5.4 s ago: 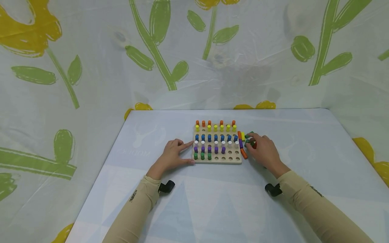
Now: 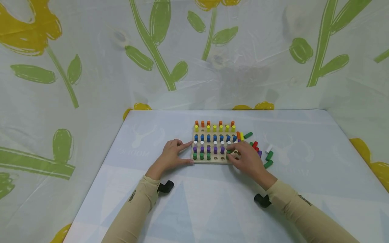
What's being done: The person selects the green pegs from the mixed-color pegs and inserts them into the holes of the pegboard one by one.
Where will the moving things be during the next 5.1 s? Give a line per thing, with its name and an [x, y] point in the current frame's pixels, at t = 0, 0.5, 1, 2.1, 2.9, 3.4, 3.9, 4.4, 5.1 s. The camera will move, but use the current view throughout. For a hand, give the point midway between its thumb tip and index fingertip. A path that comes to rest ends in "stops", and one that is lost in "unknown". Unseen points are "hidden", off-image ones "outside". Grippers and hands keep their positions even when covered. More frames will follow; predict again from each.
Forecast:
green wooden peg: [230, 152] [225, 153] [221, 154] [216, 156] stops
right hand: [226, 153] [222, 155] [218, 155] [215, 156] [220, 157] [225, 156] [230, 154] [232, 153] [240, 153]

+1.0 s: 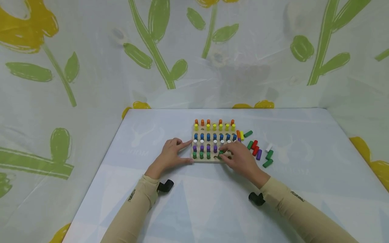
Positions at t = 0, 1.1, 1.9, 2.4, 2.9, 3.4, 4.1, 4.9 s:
right hand: [218, 154] [215, 155] [220, 156] [225, 155] [230, 153] [232, 152] [240, 152] [246, 150]

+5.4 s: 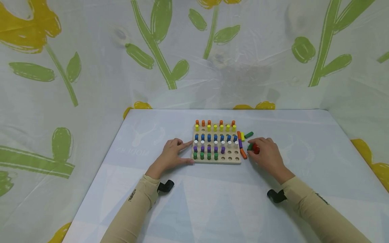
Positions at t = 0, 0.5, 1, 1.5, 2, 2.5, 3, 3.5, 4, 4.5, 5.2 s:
right hand: [249, 148] [249, 148] [248, 148] [247, 148] [250, 146] [249, 148] [249, 149] [249, 149] [249, 149] [245, 150] [242, 151]

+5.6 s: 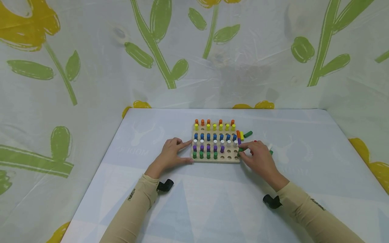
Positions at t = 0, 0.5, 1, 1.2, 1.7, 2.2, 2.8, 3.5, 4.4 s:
green wooden peg: [241, 150] [237, 151] [234, 151] [233, 151] [229, 153] [224, 153] stops
right hand: [239, 151] [235, 152] [232, 152] [230, 153] [225, 153] [222, 154] [222, 155] [224, 156] [232, 155]

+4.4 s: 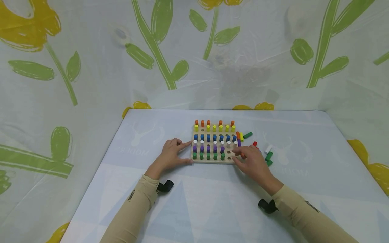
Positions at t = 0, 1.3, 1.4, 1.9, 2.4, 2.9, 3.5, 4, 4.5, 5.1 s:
right hand: [232, 156] [242, 157] [243, 157] [247, 157] [252, 157] [256, 157] [260, 157] [263, 157] stops

